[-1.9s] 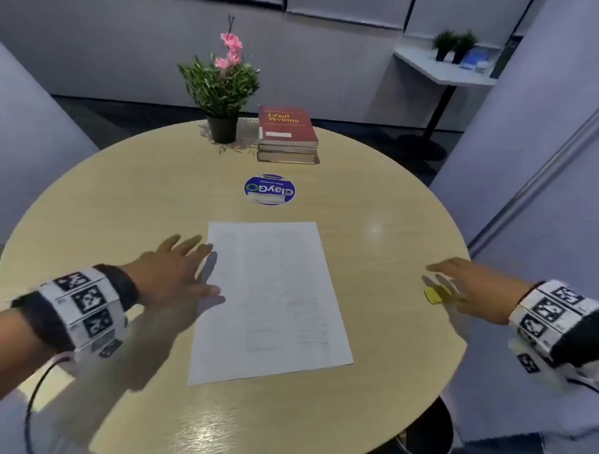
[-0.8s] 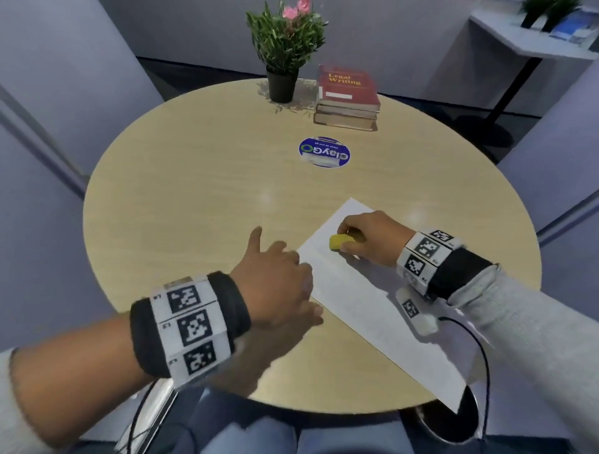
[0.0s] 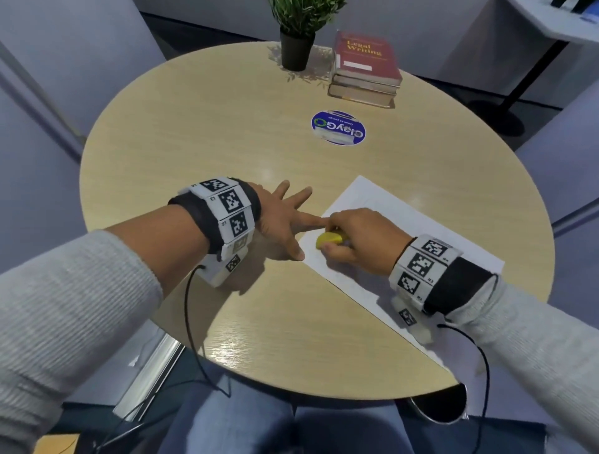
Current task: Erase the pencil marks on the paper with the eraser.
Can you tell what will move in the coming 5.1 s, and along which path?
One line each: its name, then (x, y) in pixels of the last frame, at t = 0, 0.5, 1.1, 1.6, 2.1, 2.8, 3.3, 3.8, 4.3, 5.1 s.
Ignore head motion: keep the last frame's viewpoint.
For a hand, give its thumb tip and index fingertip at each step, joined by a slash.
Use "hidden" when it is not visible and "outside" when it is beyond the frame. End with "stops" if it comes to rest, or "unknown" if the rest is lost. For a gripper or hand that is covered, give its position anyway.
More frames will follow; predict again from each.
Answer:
white sheet of paper: (401, 267) (401, 267) (401, 267) (401, 267) (401, 267) (378, 240) stops
yellow eraser: (329, 240) (328, 242) (333, 240) (340, 240) (342, 246) (335, 215) (316, 240) (324, 234) (322, 230) (334, 229)
left hand: (305, 260)/(331, 219) (306, 259)/(332, 217) (306, 259)/(329, 217) (307, 259)/(328, 216) (306, 259)/(328, 217) (298, 240)/(317, 192) (297, 248)/(316, 201) stops
right hand: (321, 243)/(327, 236) (315, 249)/(323, 240) (322, 248)/(332, 244) (328, 247)/(337, 242) (332, 253)/(337, 249) (330, 222)/(333, 217) (311, 246)/(318, 241) (317, 241)/(327, 236) (314, 235)/(322, 231) (325, 237)/(331, 230)

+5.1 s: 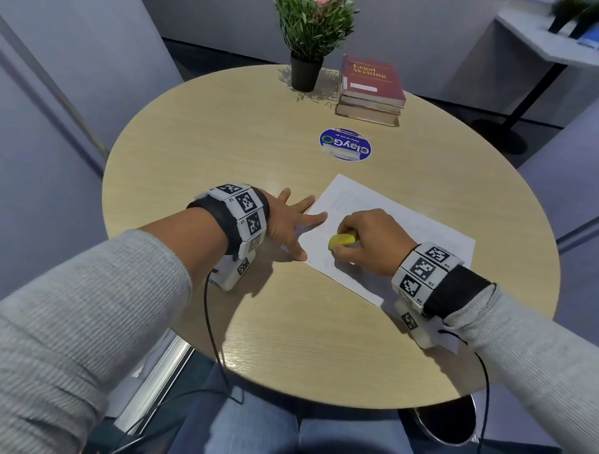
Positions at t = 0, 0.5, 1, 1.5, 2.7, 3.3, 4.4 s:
white sheet of paper: (383, 252) (383, 252) (375, 236) (364, 228) stops
yellow eraser: (342, 241) (337, 258) (325, 238) (327, 231) (341, 228) (330, 246) (323, 238)
left hand: (307, 261)/(324, 214) (308, 261)/(324, 213) (309, 242)/(330, 206) (308, 239)/(332, 204) (306, 236)/(327, 200) stops
right hand: (333, 248)/(338, 242) (331, 265)/(336, 264) (318, 247)/(324, 243) (326, 238)/(331, 238) (330, 235)/(336, 234) (319, 250)/(326, 250) (312, 245)/(316, 239)

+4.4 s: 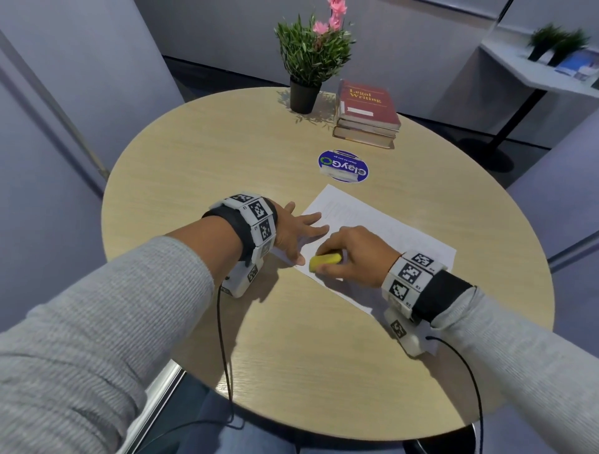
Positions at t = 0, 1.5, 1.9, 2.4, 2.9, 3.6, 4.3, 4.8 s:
yellow eraser: (325, 261) (336, 253) (324, 267) (329, 274) (340, 256) (344, 251) (332, 266) (341, 263)
left hand: (305, 262)/(325, 224) (308, 270)/(339, 231) (306, 270)/(336, 233) (307, 270)/(332, 227) (305, 269)/(333, 230) (314, 274)/(343, 240) (314, 275)/(342, 240) (316, 275)/(346, 231)
right hand: (314, 268)/(317, 261) (331, 258)/(332, 247) (319, 270)/(322, 263) (323, 277)/(331, 272) (332, 259)/(338, 251) (338, 256)/(342, 246) (327, 270)/(326, 261) (335, 267)/(338, 259)

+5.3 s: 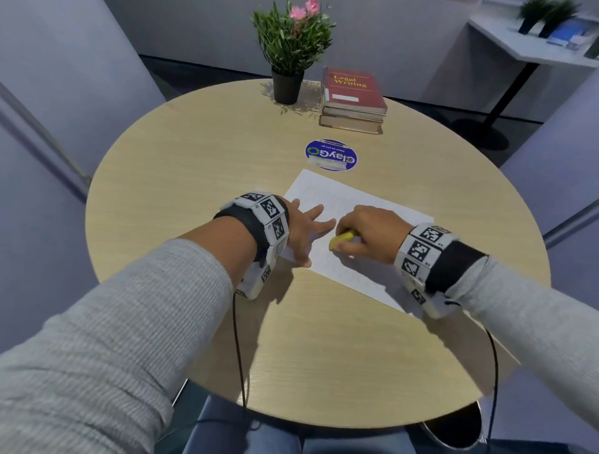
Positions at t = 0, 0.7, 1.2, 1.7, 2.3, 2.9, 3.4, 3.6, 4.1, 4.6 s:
yellow eraser: (342, 240) (328, 260) (354, 243) (339, 239) (332, 243) (327, 265) (334, 259) (344, 243) (337, 265) (337, 269)
left hand: (306, 270)/(332, 220) (305, 267)/(334, 220) (306, 266)/(332, 219) (315, 273)/(339, 218) (315, 276)/(337, 229) (314, 280)/(335, 225) (314, 280)/(335, 223) (315, 279)/(336, 222) (317, 278)/(336, 220) (322, 288)/(334, 219)
right hand: (332, 246)/(338, 240) (319, 266)/(322, 257) (351, 241)/(351, 240) (334, 235)/(338, 231) (327, 255)/(328, 247) (321, 271)/(323, 264) (326, 265)/(332, 258) (333, 251)/(338, 245) (327, 272)/(335, 266) (328, 277)/(337, 271)

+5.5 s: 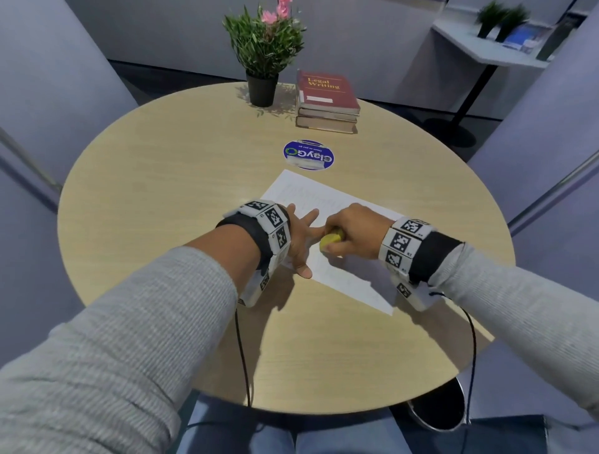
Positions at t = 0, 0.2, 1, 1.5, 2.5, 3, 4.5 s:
yellow eraser: (330, 241) (325, 261) (329, 261) (339, 244) (342, 251) (341, 274) (348, 256)
left hand: (305, 276)/(324, 228) (309, 278)/(331, 229) (310, 281)/(331, 225) (317, 291)/(331, 223) (312, 279)/(331, 223) (313, 283)/(329, 221) (330, 293)/(355, 231)
right hand: (323, 249)/(327, 240) (317, 269)/(318, 259) (321, 269)/(324, 262) (329, 252)/(336, 247) (333, 259)/(340, 253) (332, 283)/(339, 278) (341, 263)/(335, 254)

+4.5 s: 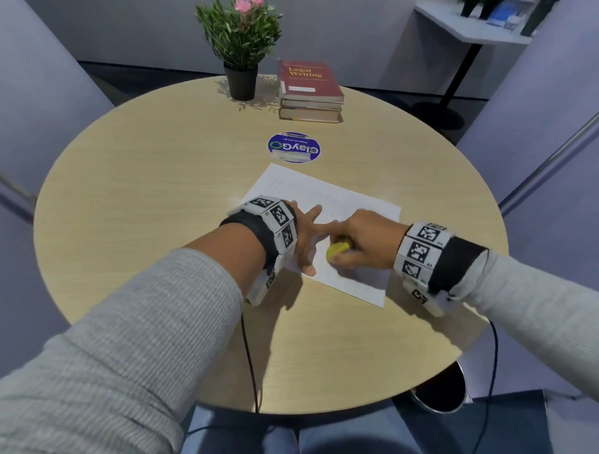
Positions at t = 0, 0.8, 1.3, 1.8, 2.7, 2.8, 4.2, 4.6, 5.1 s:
yellow eraser: (338, 249) (341, 248) (341, 275) (362, 237) (345, 270) (349, 251) (358, 266) (364, 256) (353, 252)
left hand: (322, 288)/(345, 223) (329, 292)/(344, 220) (318, 282)/(328, 229) (310, 282)/(334, 220) (326, 287)/(353, 232) (326, 286)/(352, 235) (325, 289)/(354, 229) (327, 294)/(354, 228) (324, 287)/(355, 234)
right hand: (331, 257)/(325, 248) (333, 256)/(333, 248) (331, 287)/(339, 280) (354, 245)/(358, 240) (337, 280)/(337, 270) (341, 261)/(341, 250) (351, 274)/(354, 268) (357, 265)/(361, 260) (347, 264)/(347, 255)

